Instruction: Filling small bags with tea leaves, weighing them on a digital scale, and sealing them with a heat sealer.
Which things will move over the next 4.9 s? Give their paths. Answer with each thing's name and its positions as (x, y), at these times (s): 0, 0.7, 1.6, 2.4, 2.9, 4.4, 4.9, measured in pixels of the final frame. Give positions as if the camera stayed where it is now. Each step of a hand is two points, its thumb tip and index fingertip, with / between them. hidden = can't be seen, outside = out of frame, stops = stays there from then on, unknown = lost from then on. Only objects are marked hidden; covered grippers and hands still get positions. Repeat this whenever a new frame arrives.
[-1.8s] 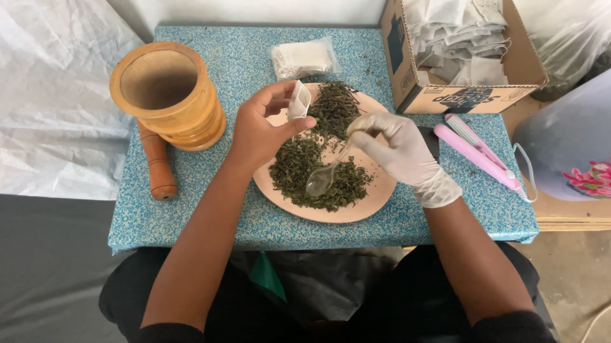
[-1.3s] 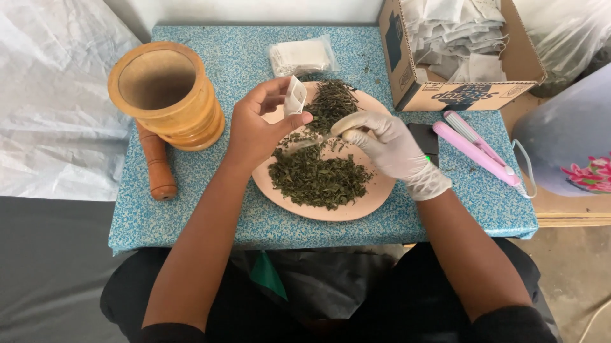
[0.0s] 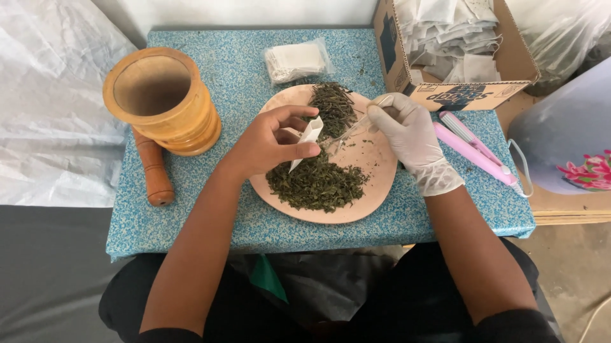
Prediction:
small white tea bag: (307, 137) (303, 129) (302, 120) (302, 121) (303, 121) (306, 130) (307, 129)
clear plastic spoon: (347, 133) (346, 136) (351, 134) (352, 133) (352, 135) (352, 120) (341, 124)
left hand: (319, 153)/(316, 113) (317, 148)/(306, 114) (316, 143)/(304, 105) (316, 144)/(304, 104) (316, 144)/(305, 104) (317, 140)/(316, 107) (317, 148)/(317, 103)
right hand: (366, 108)/(372, 111) (357, 119)/(362, 121) (372, 107)/(372, 114) (376, 106)/(376, 111) (370, 109)/(371, 114) (372, 107)/(374, 112) (350, 119)/(358, 116)

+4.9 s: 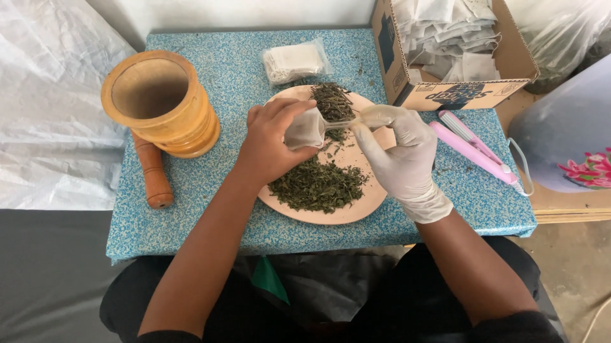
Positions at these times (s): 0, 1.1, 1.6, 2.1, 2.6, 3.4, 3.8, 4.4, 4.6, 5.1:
small white tea bag: (305, 130) (305, 129) (302, 124) (296, 116) (294, 116) (297, 119) (297, 117) (301, 121) (302, 125) (304, 128)
clear plastic spoon: (339, 124) (329, 124) (341, 101) (351, 126) (360, 140) (353, 136) (358, 132) (371, 111) (371, 105) (366, 107)
left hand: (316, 148)/(315, 103) (314, 142)/(315, 103) (317, 141)/(308, 103) (304, 127)/(295, 90) (305, 128)/(295, 91) (308, 134)/(299, 91) (310, 135)/(298, 88) (313, 138)/(303, 91) (315, 143)/(309, 95) (314, 143)/(310, 95)
right hand: (348, 119)/(356, 116) (333, 123)/(329, 118) (352, 84)/(351, 74) (372, 101)/(378, 113) (381, 108)/(383, 109) (361, 116)/(366, 115) (367, 108)/(372, 108) (407, 84)/(408, 89) (412, 83)/(415, 85) (401, 88)/(405, 89)

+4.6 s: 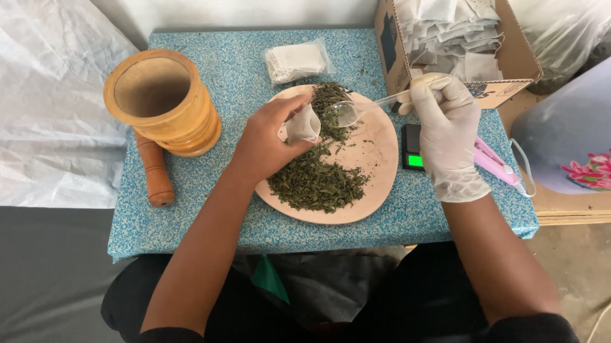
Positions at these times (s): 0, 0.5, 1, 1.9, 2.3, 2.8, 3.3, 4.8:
small white tea bag: (303, 125) (305, 128) (310, 129) (312, 130) (314, 130) (314, 129) (313, 127) (302, 118)
clear plastic spoon: (372, 105) (367, 107) (345, 123) (342, 124) (342, 124) (343, 123) (342, 121) (349, 134)
left hand: (316, 142)/(310, 95) (315, 143)/(311, 95) (317, 146)/(317, 105) (320, 147)/(321, 106) (320, 147)/(322, 108) (319, 144)/(321, 106) (321, 142)/(322, 107) (316, 136)/(307, 95)
right hand: (414, 83)/(416, 85) (402, 88)/(407, 89) (356, 118)/(366, 117) (361, 120)/(364, 125) (355, 118)/(363, 115) (356, 117)/(361, 116) (359, 117)/(368, 107) (362, 122)/(364, 120)

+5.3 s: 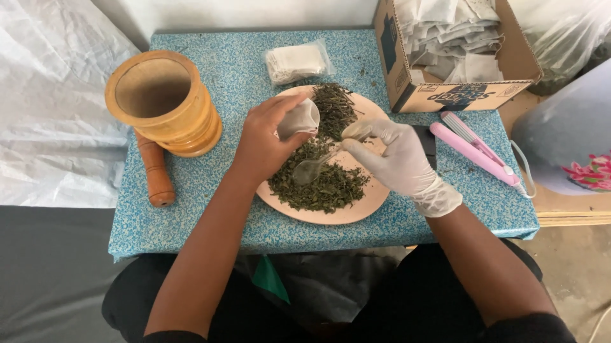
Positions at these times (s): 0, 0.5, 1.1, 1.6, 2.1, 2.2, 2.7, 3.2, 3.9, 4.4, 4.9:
small white tea bag: (300, 118) (300, 118) (294, 115) (291, 112) (287, 111) (288, 111) (289, 110) (290, 112) (289, 112) (291, 113) (294, 115)
clear plastic spoon: (325, 158) (339, 125) (331, 139) (323, 137) (318, 165) (324, 158) (323, 173) (315, 169) (330, 170) (356, 119) (355, 138)
left hand: (316, 134)/(305, 94) (317, 135)/(305, 95) (310, 130)/(298, 92) (309, 127)/(292, 87) (307, 120)/(288, 82) (307, 121)/(289, 82) (309, 123)/(290, 85) (309, 125)/(290, 87) (309, 126)/(291, 87) (312, 129)/(293, 90) (313, 131)/(296, 92)
right hand: (340, 143)/(343, 138) (361, 120)/(362, 115) (348, 138)/(346, 129) (338, 138)/(335, 131) (342, 156)/(330, 152) (347, 151)/(338, 146) (349, 159)/(341, 157) (341, 147)/(329, 147) (356, 143)/(346, 144) (385, 117)/(376, 110) (396, 121)/(381, 125)

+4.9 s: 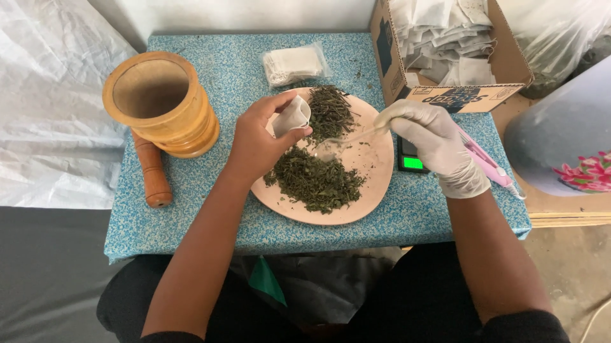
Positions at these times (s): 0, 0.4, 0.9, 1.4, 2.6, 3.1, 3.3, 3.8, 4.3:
small white tea bag: (291, 116) (296, 118) (301, 120) (300, 121) (301, 122) (301, 122) (301, 126) (305, 134) (307, 135)
clear plastic spoon: (351, 139) (362, 135) (354, 139) (356, 133) (357, 128) (360, 127) (365, 120) (358, 123) (344, 128)
left hand: (311, 132)/(293, 93) (315, 135)/(297, 92) (318, 140)/(299, 93) (317, 143)/(299, 94) (317, 143)/(300, 94) (317, 144)/(299, 96) (318, 144)/(302, 97) (316, 148)/(316, 110) (325, 156)/(322, 104)
right hand: (392, 122)/(377, 127) (397, 110)/(385, 119) (381, 114)/(370, 120) (394, 107)/(382, 110) (400, 105)/(387, 107) (408, 103)/(395, 105) (415, 100)/(401, 101) (401, 108)/(390, 111) (377, 126)/(369, 122)

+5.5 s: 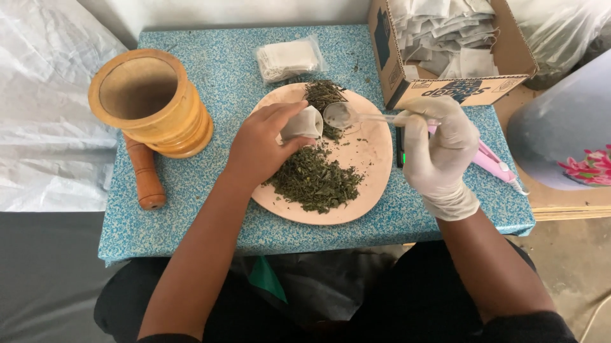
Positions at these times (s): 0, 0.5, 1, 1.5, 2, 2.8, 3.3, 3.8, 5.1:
small white tea bag: (302, 125) (282, 104) (288, 105) (300, 136) (298, 131) (298, 125) (301, 129) (295, 127) (311, 111)
clear plastic spoon: (368, 117) (331, 146) (343, 143) (348, 137) (352, 131) (356, 126) (366, 111) (356, 116) (361, 104)
left hand: (311, 141)/(304, 104) (296, 115)/(278, 84) (302, 121)/(282, 85) (313, 149)/(304, 115) (307, 140)/(303, 107) (310, 144)/(298, 103) (318, 148)/(307, 103) (314, 144)/(305, 97) (290, 127)/(292, 95)
right hand: (412, 110)/(401, 109) (362, 124)/(352, 127) (371, 115)/(363, 111) (376, 113)/(368, 104) (384, 105)/(378, 96) (397, 100)/(390, 90) (418, 93)/(412, 82) (397, 102)/(392, 94) (400, 97)/(393, 84)

